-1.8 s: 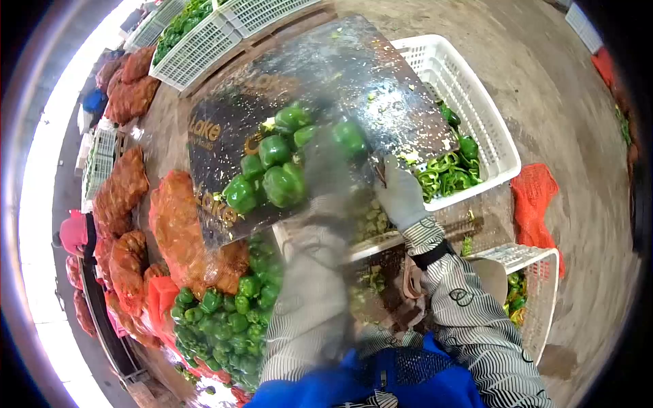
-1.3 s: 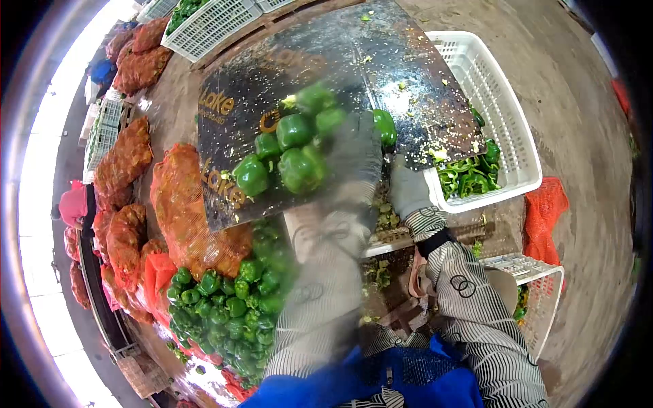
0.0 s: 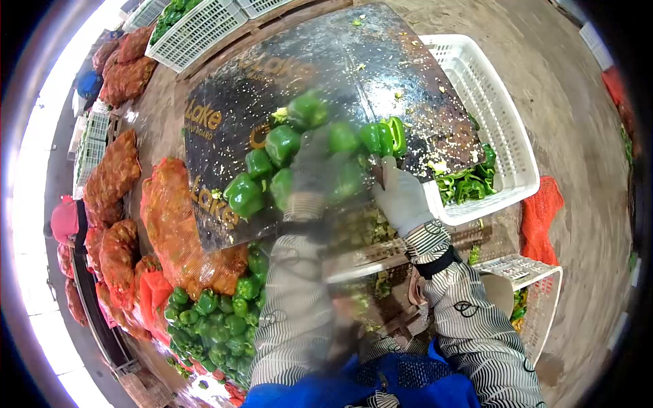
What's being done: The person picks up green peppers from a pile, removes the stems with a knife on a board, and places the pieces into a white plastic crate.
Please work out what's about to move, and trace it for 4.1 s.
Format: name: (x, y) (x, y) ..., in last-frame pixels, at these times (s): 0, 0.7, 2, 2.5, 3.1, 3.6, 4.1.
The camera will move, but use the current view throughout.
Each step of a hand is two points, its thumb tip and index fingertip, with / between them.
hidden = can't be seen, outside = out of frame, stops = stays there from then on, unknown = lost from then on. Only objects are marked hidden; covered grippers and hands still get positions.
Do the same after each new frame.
knife with wooden handle: (379, 168) (393, 153) (345, 134) (313, 161) (307, 164) (301, 166) hidden
green bell pepper: (307, 110) (307, 110) (321, 114) stops
left hand: (349, 151)/(329, 126) (338, 144)/(328, 118) (320, 124)/(306, 101) (268, 142)/(257, 130) (282, 149)/(274, 134) (264, 156)/(258, 138) (248, 168)/(239, 164)
right hand: (378, 181)/(389, 166) (401, 195)/(406, 181) (367, 147)/(370, 132) (318, 169)/(329, 158) (319, 173)/(321, 160) (315, 192)/(328, 177) (266, 194)/(272, 185)

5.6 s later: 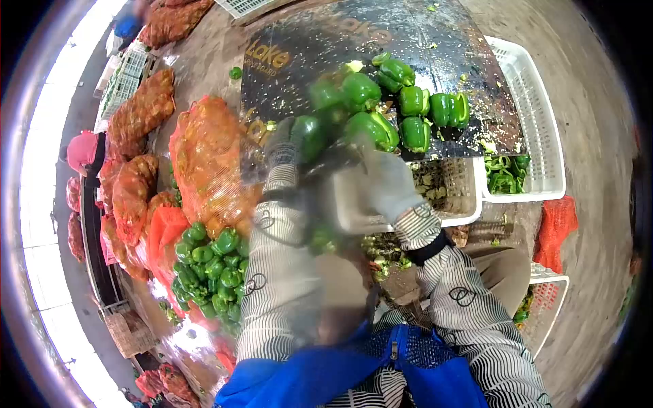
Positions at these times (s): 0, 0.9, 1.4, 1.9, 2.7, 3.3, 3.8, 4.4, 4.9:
knife with wooden handle: (342, 158) hidden hidden (466, 159) (485, 115) stops
tapered green bell pepper: (308, 138) (308, 135) (304, 135) (320, 135) stops
green pepper piece: hidden hidden hidden hidden (338, 183) (391, 189) (394, 189) (362, 180) (485, 167)
left hand: (303, 122)/(292, 116) (301, 139)/(285, 135) (296, 136)/(278, 130) (308, 130)/(286, 125) (285, 193)/(321, 142) (408, 200)/(386, 142) (416, 209)/(402, 166) (373, 176)/(357, 140) (471, 168)/(449, 129)
right hand: (362, 166)/(369, 140) (327, 174)/(328, 152) (329, 169)/(330, 155) (459, 164)/(469, 145) (410, 215)/(397, 197) (415, 224)/(405, 179) (391, 245)/(387, 218) (426, 198)/(420, 173) (496, 171)/(506, 133)

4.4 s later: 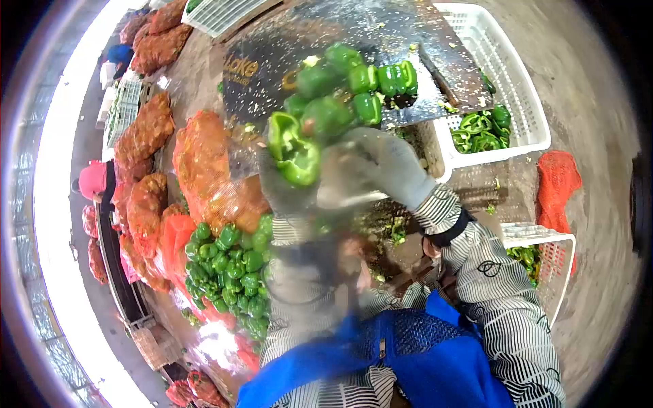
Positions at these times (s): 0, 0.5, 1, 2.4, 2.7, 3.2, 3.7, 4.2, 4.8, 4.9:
large green bell pepper: (328, 117) (328, 117) (332, 110) (344, 113) stops
green pepper piece: (293, 150) (416, 117) (502, 108) hidden hidden hidden hidden hidden hidden hidden
green pepper piece: hidden hidden hidden (322, 126) (332, 131) (332, 134) (324, 145) (324, 150) (330, 148) (322, 152)
left hand: (292, 143)/(282, 120) (379, 116)/(353, 90) (342, 123)/(314, 93) (336, 141)/(305, 101) (344, 146)/(317, 103) (339, 147)/(334, 114) (342, 149)/(328, 122) (343, 145)/(339, 120) (328, 136)/(336, 118) (308, 130)/(319, 116)
right hand: (353, 156)/(348, 136) (429, 119)/(432, 80) (454, 99)/(454, 76) (345, 156)/(333, 121) (346, 173)/(329, 132) (345, 164)/(327, 127) (334, 186)/(338, 143) (334, 178)/(328, 147) (344, 174)/(340, 146) (343, 191)/(330, 158)

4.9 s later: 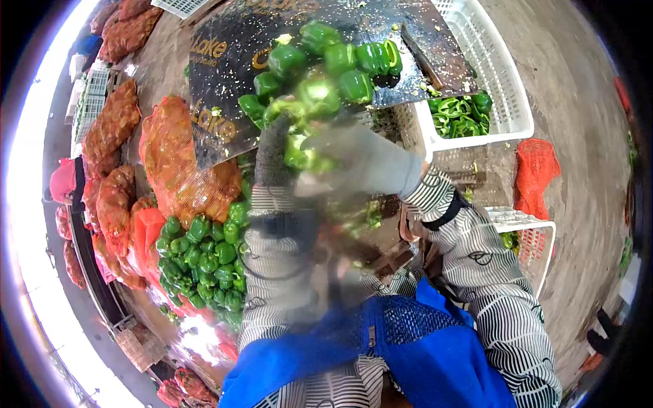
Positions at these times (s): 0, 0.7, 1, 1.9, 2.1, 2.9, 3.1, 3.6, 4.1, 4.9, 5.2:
large green bell pepper: (319, 95) (319, 95) (319, 95) (319, 95) (319, 95) (319, 94) (329, 100) (331, 91) (314, 115) (320, 113) (295, 108)
green pepper piece: (300, 138) (307, 120) (316, 118) (328, 130) (329, 131) (492, 86) (489, 82) hidden hidden hidden hidden
left hand: (282, 113)/(294, 97) (293, 125)/(318, 88) (311, 123)/(315, 80) (315, 116)/(333, 109) (338, 132)/(336, 100) (322, 97)/(289, 85) (330, 97)/(310, 86) (352, 122)/(322, 74) (295, 101)/(307, 78) (301, 110)/(320, 84) (254, 104)/(283, 76)
right hand: (323, 181)/(307, 144) (318, 140)/(304, 113) (321, 150)/(308, 119) (343, 143)/(340, 130) (342, 136)/(344, 121) (451, 79)/(454, 61) (378, 96)/(372, 87) (343, 104)/(338, 88) (328, 147)/(305, 124) (317, 128)/(315, 119) (352, 133)/(344, 104)

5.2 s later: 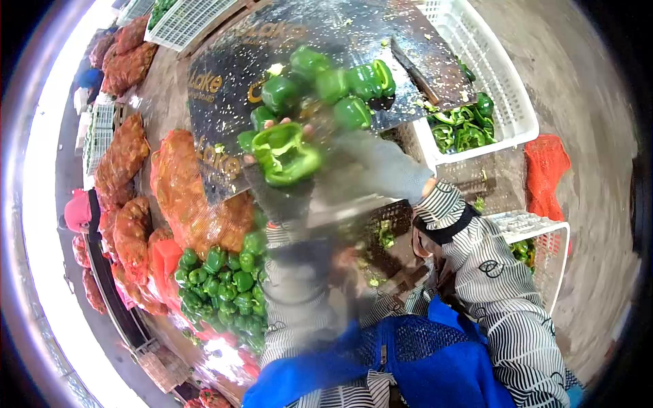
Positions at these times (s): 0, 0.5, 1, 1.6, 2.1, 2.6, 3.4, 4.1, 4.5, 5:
large green bell pepper: (286, 154) (498, 85) hidden hidden hidden hidden hidden hidden hidden hidden
green bell pepper: (352, 113) (352, 113) (349, 124) (290, 142) (292, 151) (294, 160) (482, 79) hidden hidden hidden
green pepper half: hidden hidden hidden (343, 115) (343, 115) (343, 115) (364, 108) (387, 123) (375, 137) hidden
left hand: (245, 154)/(271, 119) (362, 123)/(340, 102) (371, 129)/(348, 108) (259, 145)/(283, 120) (312, 158)/(299, 128) (297, 150)/(289, 137) (381, 119)/(372, 108) (386, 121)/(390, 109) (371, 136)/(373, 124) (266, 132)/(229, 122)
right hand: (347, 169)/(337, 139) (499, 84)/(516, 67) (372, 124)/(361, 110) (308, 151)/(298, 131) (307, 180)/(300, 153) (294, 174)/(291, 159) (483, 88)/(490, 72) (382, 98)/(376, 95) (355, 108)/(351, 106) (482, 67)/(489, 56)

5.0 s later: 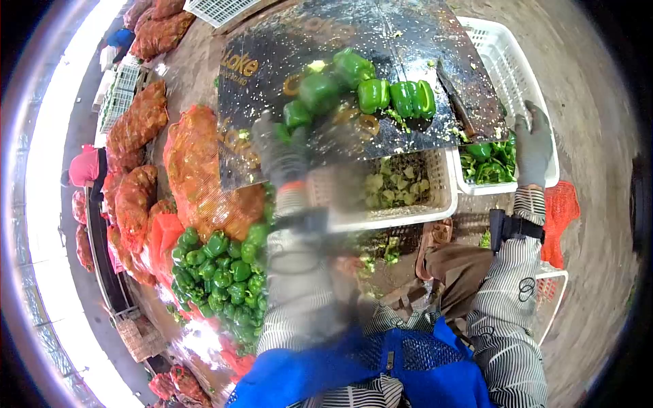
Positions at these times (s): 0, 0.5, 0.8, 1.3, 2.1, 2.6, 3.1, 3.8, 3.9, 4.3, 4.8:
small green bell pepper: (298, 114) (298, 114) (298, 114) (298, 114) (298, 114) (298, 114) (299, 116) (347, 154) (345, 157) (357, 169) (357, 172)
tapered green bell pepper: (280, 133) (278, 133) (339, 145) (324, 164) (346, 159) (331, 154) (498, 101) hidden hidden hidden hidden
left hand: (300, 129)/(264, 111) (292, 146)/(277, 123) (341, 152)/(327, 116) (295, 143)/(323, 120) (339, 158)/(358, 133) (337, 151)/(326, 128) (327, 105)/(297, 89) (348, 160)/(361, 125) (341, 164)/(356, 128) (375, 187)/(340, 133) (354, 176)/(346, 149)
right hand: (525, 112)/(532, 102) (399, 133)/(397, 121) (353, 159)/(351, 136) (343, 183)/(344, 148) (344, 190)/(341, 162) (363, 186)/(358, 164) (478, 124)/(503, 96) (387, 172)/(377, 124) (379, 180)/(368, 129) (363, 195)/(351, 137) (355, 200)/(345, 149)

